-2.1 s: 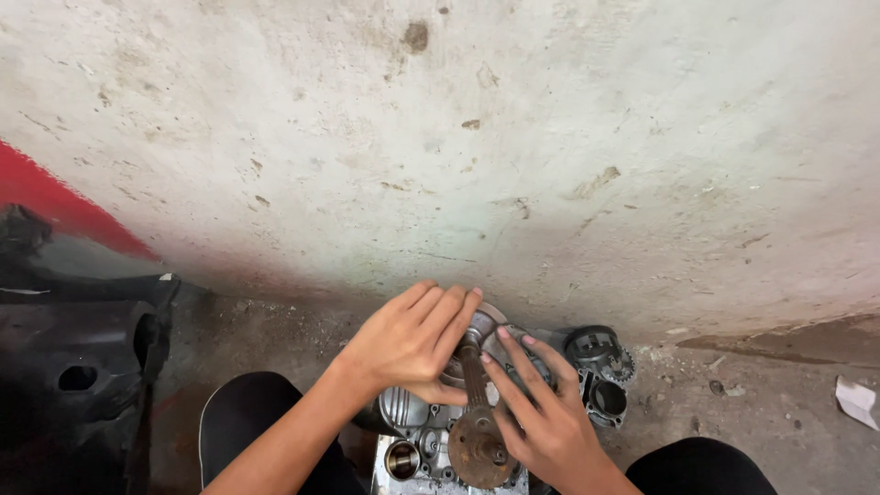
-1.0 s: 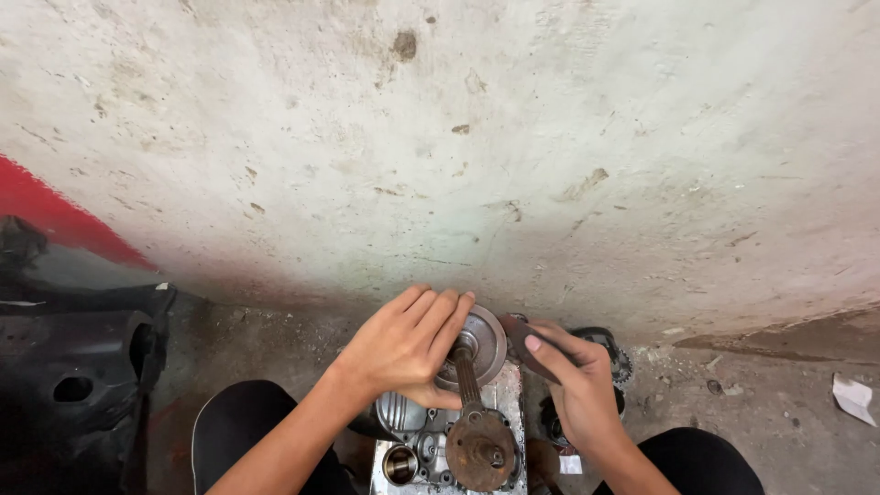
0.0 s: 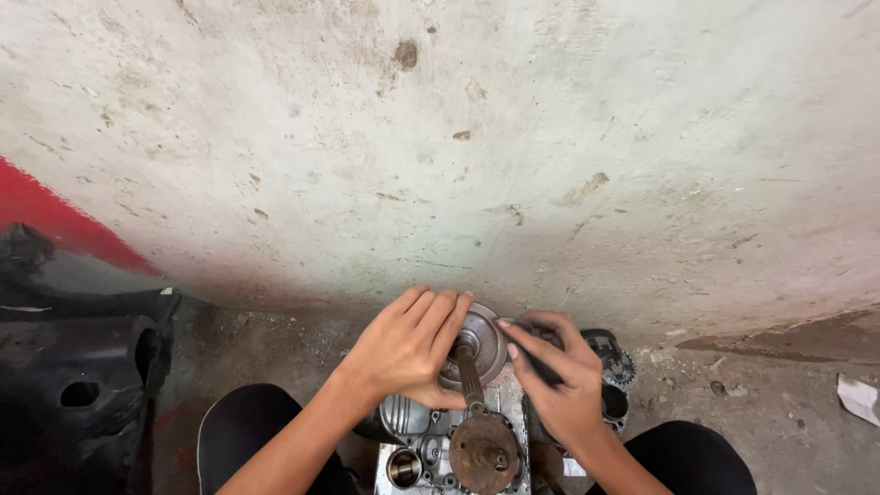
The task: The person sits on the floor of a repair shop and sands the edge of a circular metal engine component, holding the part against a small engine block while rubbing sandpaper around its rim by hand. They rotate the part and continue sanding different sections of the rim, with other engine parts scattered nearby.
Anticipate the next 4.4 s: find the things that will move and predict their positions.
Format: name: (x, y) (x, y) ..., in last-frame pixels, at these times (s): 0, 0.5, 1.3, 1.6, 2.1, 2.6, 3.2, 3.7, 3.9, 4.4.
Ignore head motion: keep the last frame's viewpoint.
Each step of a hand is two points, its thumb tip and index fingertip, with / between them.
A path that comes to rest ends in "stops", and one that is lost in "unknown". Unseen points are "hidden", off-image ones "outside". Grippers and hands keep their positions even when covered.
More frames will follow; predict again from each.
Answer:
folded gray sandpaper: (533, 352) (525, 349) (507, 349) (507, 353) (513, 349) (511, 348) (507, 347) (518, 354) (515, 356) (516, 361)
left hand: (465, 401)/(460, 293) (468, 397)/(463, 295) (471, 389)/(462, 291) (473, 393)/(463, 291) (470, 385)/(459, 287) (477, 381)/(457, 287) (473, 393)/(465, 296) (470, 385)/(460, 291) stops
right hand: (512, 349)/(507, 320) (508, 352)/(497, 324) (491, 362)/(485, 314) (488, 388)/(488, 320) (496, 374)/(492, 322) (494, 377)/(492, 322) (495, 378)/(489, 320) (505, 382)/(497, 329) (498, 385)/(496, 331) (505, 388)/(498, 334)

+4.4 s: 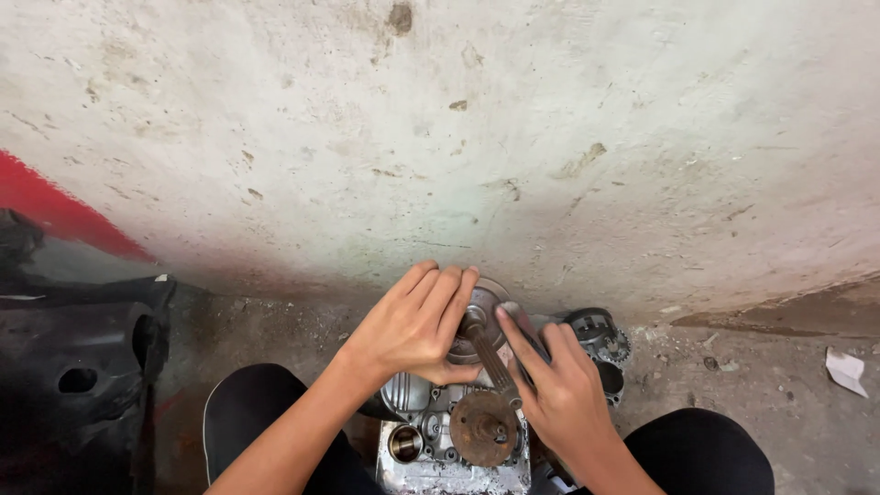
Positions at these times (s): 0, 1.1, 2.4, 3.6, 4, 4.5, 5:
left hand: (481, 359)/(465, 269) (476, 371)/(475, 272) (482, 368)/(477, 272) (487, 358)/(464, 268) (480, 370)/(469, 270) (497, 371)/(479, 276) (495, 375)/(474, 277)

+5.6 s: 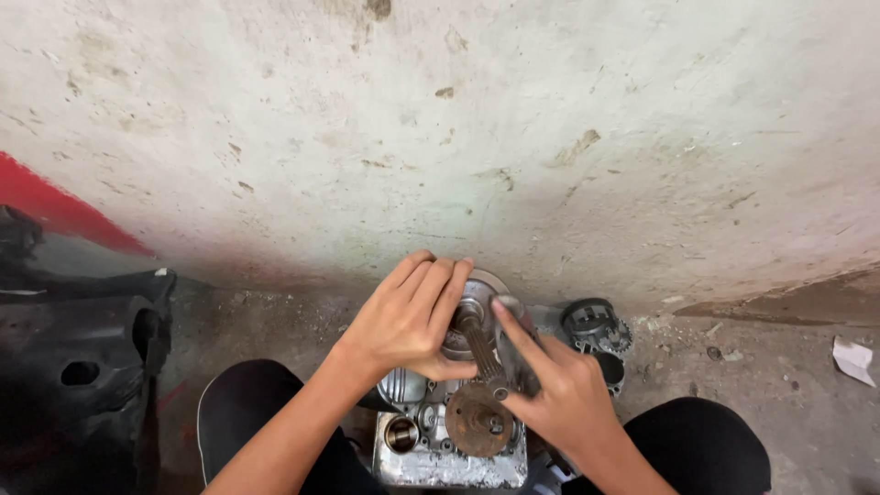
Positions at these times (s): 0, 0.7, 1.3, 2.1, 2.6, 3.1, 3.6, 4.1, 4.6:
folded gray sandpaper: (514, 331) (500, 317) (497, 323) (493, 322) (496, 319) (502, 326) (502, 320) (503, 337) (502, 311)
left hand: (481, 359)/(459, 260) (477, 363)/(454, 260) (465, 343)/(444, 252) (478, 343)/(452, 255) (470, 342)/(447, 253) (471, 346)/(451, 256) stops
right hand: (493, 383)/(501, 302) (474, 366)/(489, 286) (473, 376)/(486, 293) (457, 391)/(474, 293) (481, 370)/(481, 282) (498, 376)/(489, 301) (499, 370)/(490, 293) (487, 388)/(490, 311) (501, 356)/(492, 283)

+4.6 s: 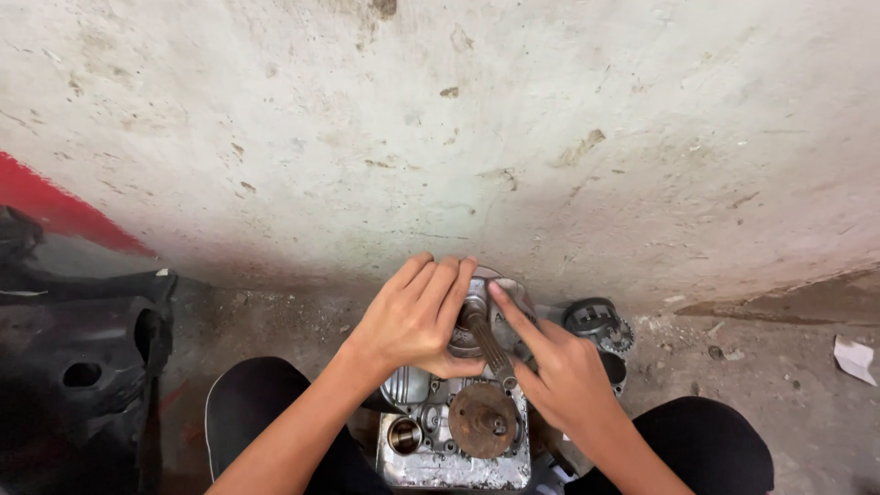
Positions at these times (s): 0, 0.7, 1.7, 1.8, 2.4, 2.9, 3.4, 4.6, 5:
folded gray sandpaper: (510, 313) (500, 325) (510, 322) (508, 340) (511, 325) (509, 340) (513, 325) (512, 322) (506, 320)
left hand: (481, 352)/(463, 261) (493, 377)/(469, 273) (484, 367)/(468, 264) (488, 357)/(462, 262) (487, 363)/(463, 262) (490, 352)/(458, 259) (486, 365)/(464, 262) (492, 358)/(467, 261) (480, 358)/(463, 261)
right hand: (509, 359)/(500, 285) (480, 384)/(483, 298) (498, 371)/(497, 293) (495, 398)/(491, 317) (505, 374)/(497, 298) (497, 388)/(493, 311) (502, 374)/(499, 297) (505, 367)/(497, 293) (499, 367)/(491, 292)

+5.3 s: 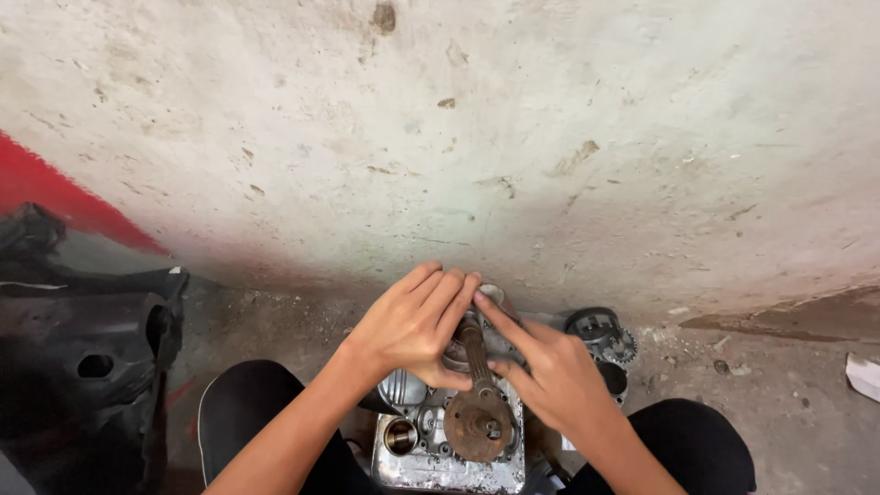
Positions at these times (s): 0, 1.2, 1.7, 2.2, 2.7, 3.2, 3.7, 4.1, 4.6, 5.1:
folded gray sandpaper: (498, 320) (507, 355) (506, 333) (513, 343) (505, 339) (505, 338) (513, 341) (507, 354) (505, 332) (499, 337)
left hand: (478, 376)/(466, 277) (488, 366)/(464, 270) (480, 377)/(468, 272) (490, 366)/(468, 271) (487, 374)/(465, 272) (485, 374)/(462, 275) (485, 369)/(468, 272) (493, 361)/(463, 269) (481, 369)/(461, 271) (482, 365)/(450, 269)
right hand: (489, 366)/(482, 290) (498, 400)/(490, 328) (504, 383)/(492, 304) (511, 388)/(496, 309) (503, 391)/(490, 314) (499, 384)/(492, 305) (509, 388)/(500, 312) (497, 405)/(491, 326) (494, 371)/(493, 297) (498, 364)/(486, 307)

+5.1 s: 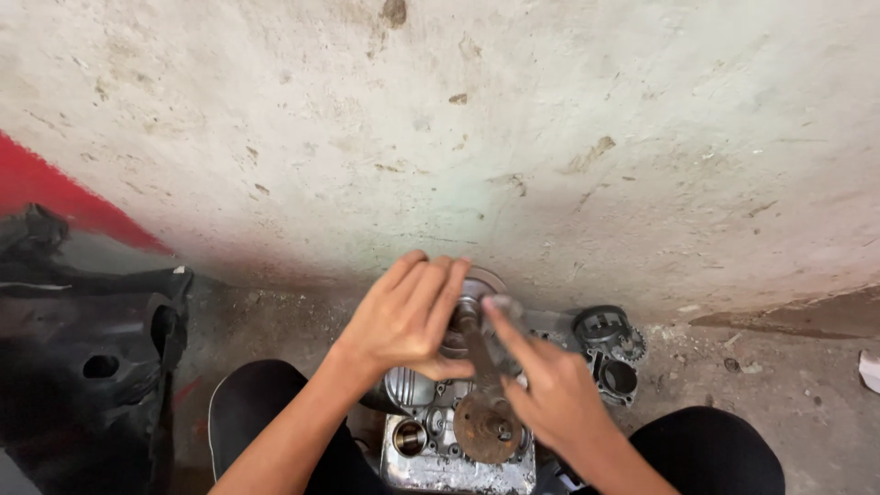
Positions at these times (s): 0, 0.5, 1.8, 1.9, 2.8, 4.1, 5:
round metal crank disc with splined shaft: (467, 312) (472, 316) (499, 391) (503, 393) (511, 411) (505, 412) (505, 419)
folded gray sandpaper: (507, 330) (516, 339) (536, 375) (541, 379) (553, 399) (547, 395) (546, 412)
left hand: (490, 360)/(457, 261) (494, 356)/(463, 262) (510, 434)/(503, 343) (512, 435)/(504, 345) (520, 461)/(516, 363) (511, 460)/(493, 356) (509, 469)/(505, 379)
right hand: (506, 357)/(493, 299) (518, 385)/(500, 311) (523, 404)/(521, 347) (526, 407)/(526, 351) (536, 416)/(541, 366) (532, 414)/(534, 363) (533, 434)/(534, 382)

